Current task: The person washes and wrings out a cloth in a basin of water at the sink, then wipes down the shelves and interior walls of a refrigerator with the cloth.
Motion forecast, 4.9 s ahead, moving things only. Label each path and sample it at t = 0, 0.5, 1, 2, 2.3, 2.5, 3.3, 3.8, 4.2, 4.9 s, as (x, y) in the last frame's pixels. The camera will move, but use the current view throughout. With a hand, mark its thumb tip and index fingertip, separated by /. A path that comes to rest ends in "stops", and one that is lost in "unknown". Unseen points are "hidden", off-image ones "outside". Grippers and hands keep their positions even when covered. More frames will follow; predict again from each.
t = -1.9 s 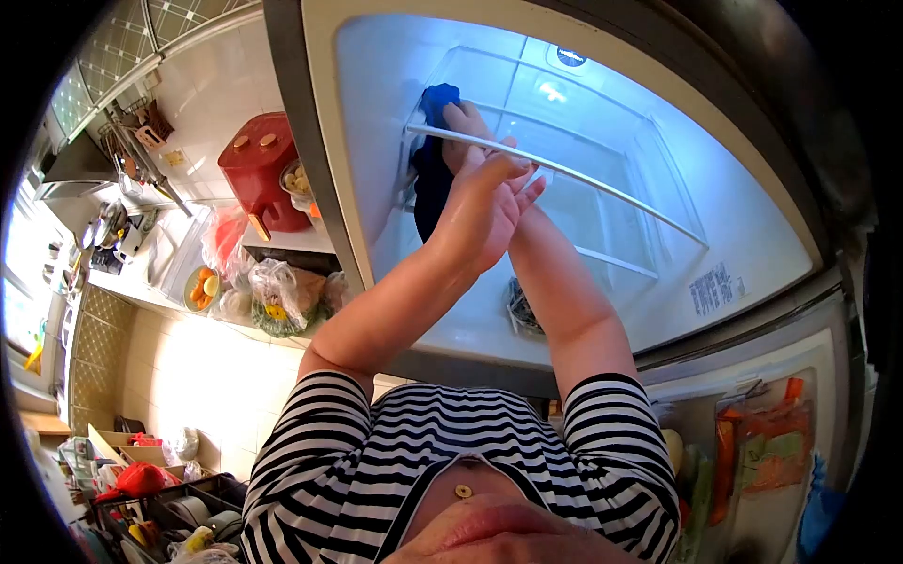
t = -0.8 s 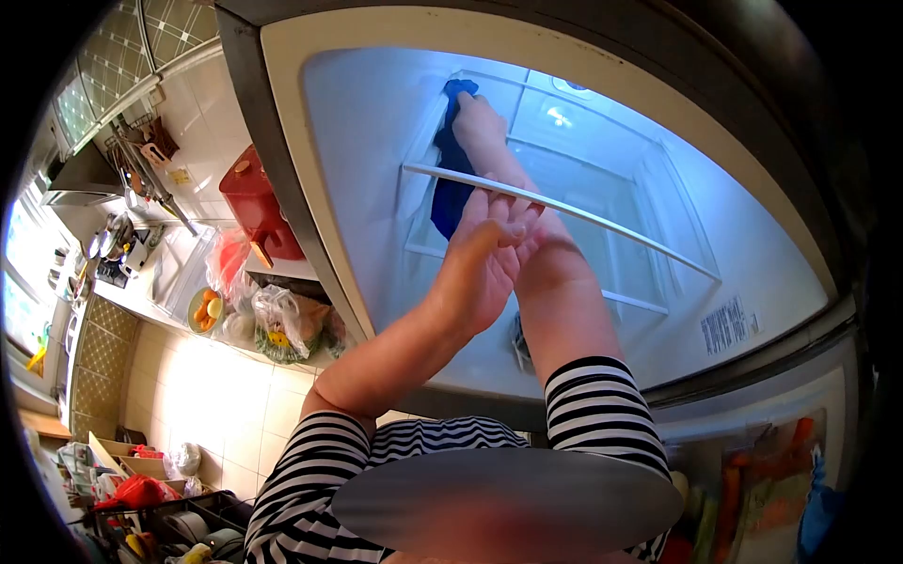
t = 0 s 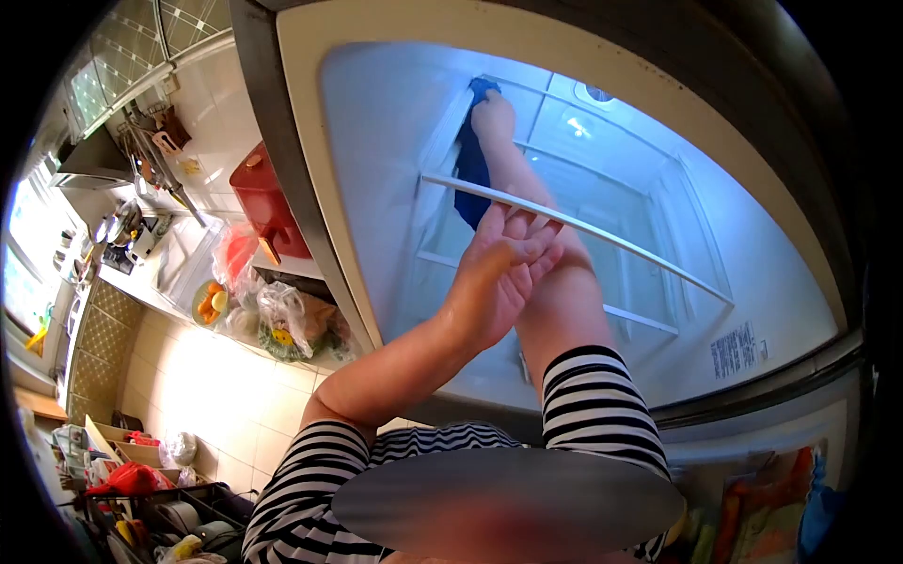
blue cloth: (473, 152) (475, 146) (484, 144) (515, 273) (567, 334) (540, 387) (573, 205) (550, 129) (585, 142) (518, 130)
left hand: (525, 236)/(520, 185) (514, 228)/(510, 181) (509, 231)/(511, 182) (509, 213)/(530, 196) (537, 348)/(525, 267) (511, 379)/(521, 352) (516, 249)/(517, 195) (505, 247)/(508, 187) stops
right hand: (484, 98)/(481, 95) (479, 94)/(476, 91) (495, 103)/(491, 95) (500, 228)/(492, 200) (605, 307)/(588, 281) (628, 320)/(608, 306) (556, 165)/(541, 145) (522, 83)/(509, 79) (558, 93)/(546, 86) (496, 89)/(483, 82)

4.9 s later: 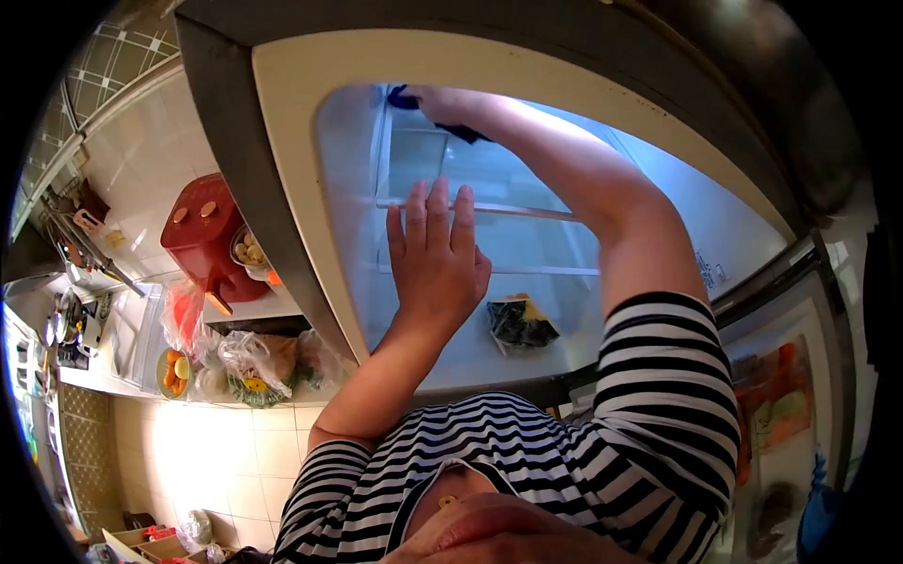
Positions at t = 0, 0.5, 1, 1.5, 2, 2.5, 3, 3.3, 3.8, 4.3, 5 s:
blue cloth: (446, 123) (429, 114) (413, 105) (458, 108) (431, 111) (448, 110) (564, 124) (433, 98) (427, 191) (582, 237) (487, 163)
left hand: (470, 248)/(465, 189) (467, 247)/(467, 188) (467, 249)/(468, 190) (466, 249)/(468, 191) (466, 247)/(468, 190) (464, 249)/(468, 191) (465, 251)/(467, 191) (467, 251)/(468, 191) (510, 332)/(542, 295) (357, 378)/(338, 356) (404, 262)/(411, 219)

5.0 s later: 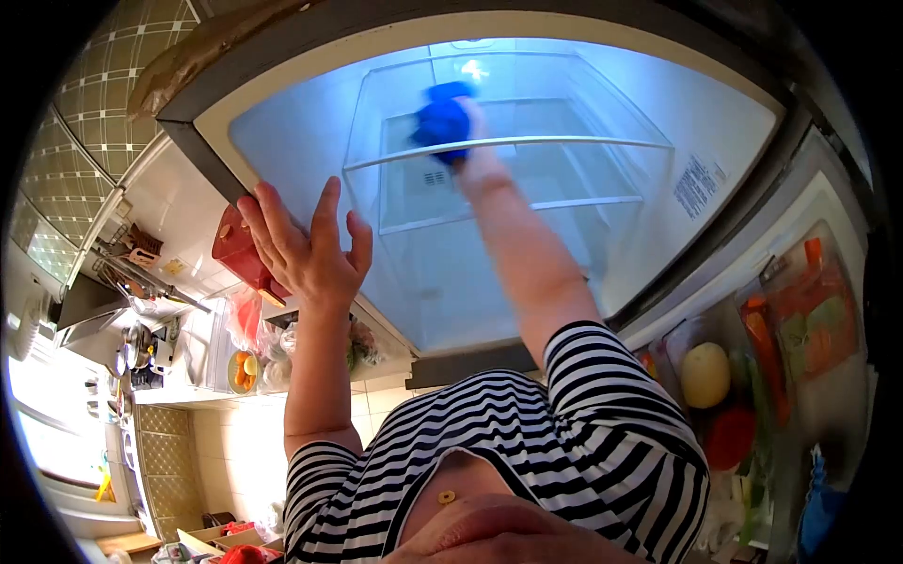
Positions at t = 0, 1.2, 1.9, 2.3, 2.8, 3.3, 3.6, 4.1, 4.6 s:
blue cloth: (443, 121) (513, 101) (485, 91) (484, 92) (481, 92) (500, 93) (426, 120) (452, 112) (474, 96)
right hand: (463, 96)/(438, 97) (485, 76)/(491, 70) (422, 86)/(431, 72) (420, 89)/(426, 74) (419, 90)/(422, 73) (484, 85)/(469, 67) (411, 102)/(386, 100) (437, 89)/(419, 91) (455, 75)/(449, 75)

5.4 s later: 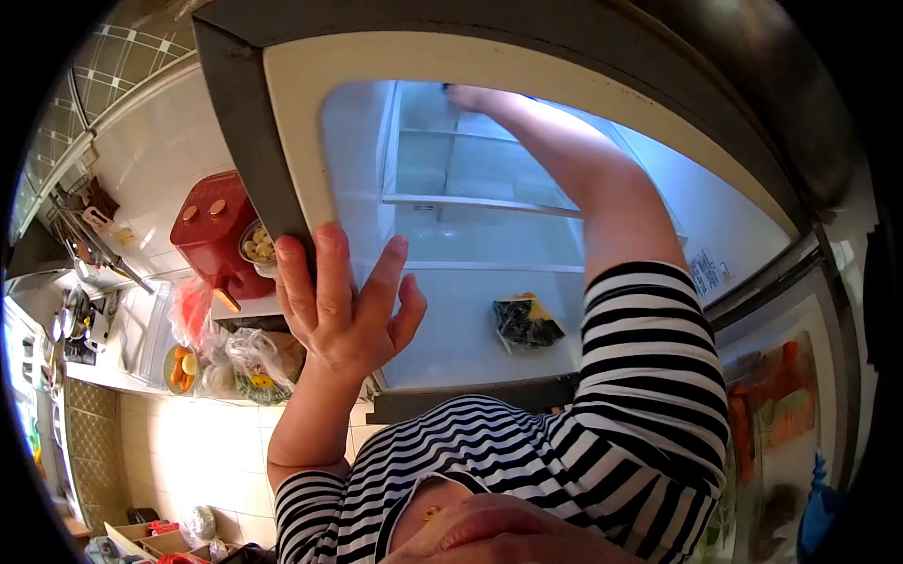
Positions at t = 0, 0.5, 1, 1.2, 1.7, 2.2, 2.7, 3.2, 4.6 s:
blue cloth: (449, 90) (432, 171) (458, 97) (408, 119) (461, 127) (511, 138) (567, 279) (603, 238) (578, 261)
left hand: (398, 274)/(396, 236) (397, 272)/(396, 240) (393, 271)/(396, 239) (393, 274)/(396, 239) (395, 279)/(388, 244) (405, 279)/(397, 243) (566, 310)/(562, 268) (613, 223)/(610, 209) (582, 198)/(596, 198)
right hand: (447, 78)/(453, 57) (454, 182)/(413, 163) (464, 92)/(450, 83) (416, 130)/(391, 122) (587, 114)/(578, 95) (522, 148)/(493, 126) (587, 290)/(580, 262) (668, 233)/(653, 216) (671, 221)/(652, 226)

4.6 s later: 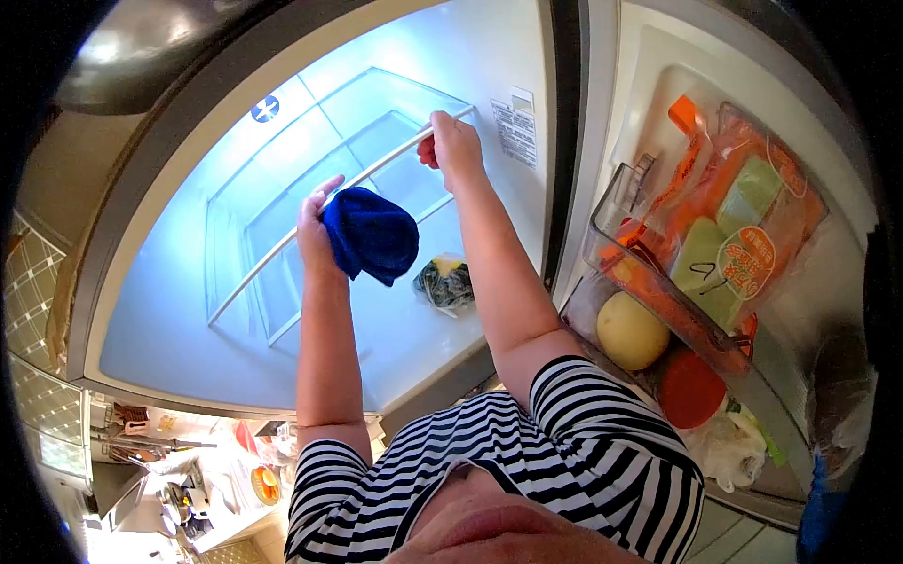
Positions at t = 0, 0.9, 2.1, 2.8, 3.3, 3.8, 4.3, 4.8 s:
blue cloth: (371, 234) (365, 235) (366, 237) (367, 239) (374, 235) (387, 225) (392, 102) (432, 222)
glass fridge shelf with white trim: (319, 157) (317, 158) (319, 162) (320, 163) (323, 161) (319, 163) (316, 165) (306, 170)
left hand: (319, 192)/(342, 172) (318, 187)/(340, 168) (319, 194)/(334, 180) (317, 195)/(337, 180) (327, 191)/(351, 175) (363, 179)/(363, 167) (409, 95)/(379, 89) (435, 190)/(447, 185)
right hand: (435, 112)/(421, 135) (435, 111)/(421, 135) (471, 112)/(450, 124) (460, 136)/(473, 111) (461, 132)/(469, 112) (397, 146)/(397, 135) (397, 146)/(394, 134) (418, 176)/(407, 161)

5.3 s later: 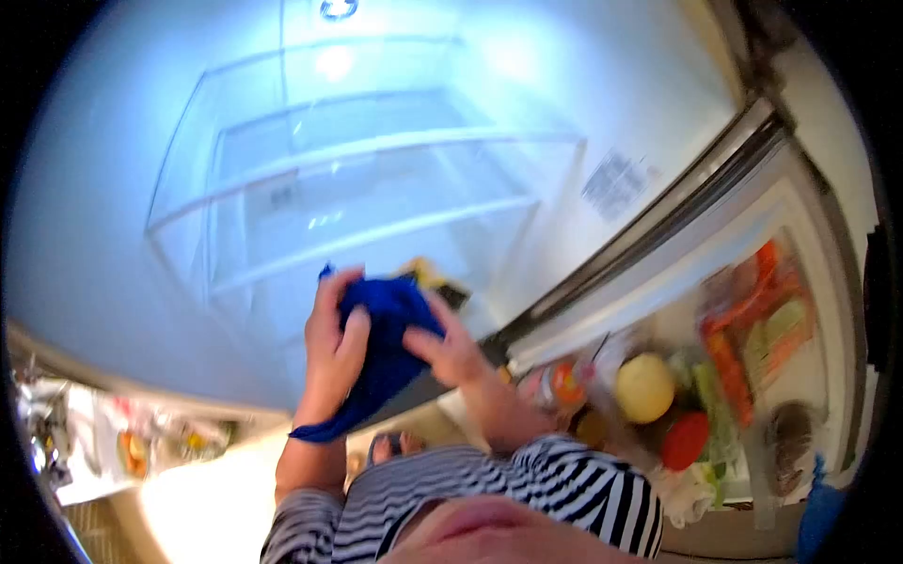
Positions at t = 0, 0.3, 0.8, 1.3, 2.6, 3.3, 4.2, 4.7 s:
blue cloth: (378, 340) (434, 328) (435, 354) (451, 270) (443, 91) (404, 87) (282, 417) (482, 263)
left hand: (367, 301)/(369, 262) (282, 394)/(233, 397) (248, 384)/(174, 398) (249, 382)/(188, 386) (255, 386)/(200, 381) (253, 384)/(197, 377) (217, 429)/(192, 417) (352, 389)/(314, 351)
right hand: (405, 333)/(406, 288) (462, 306)/(447, 292) (465, 326)/(439, 314) (488, 264)/(494, 241) (433, 83)/(425, 78) (394, 73)/(393, 65) (389, 405)/(364, 381) (511, 218)/(525, 187)

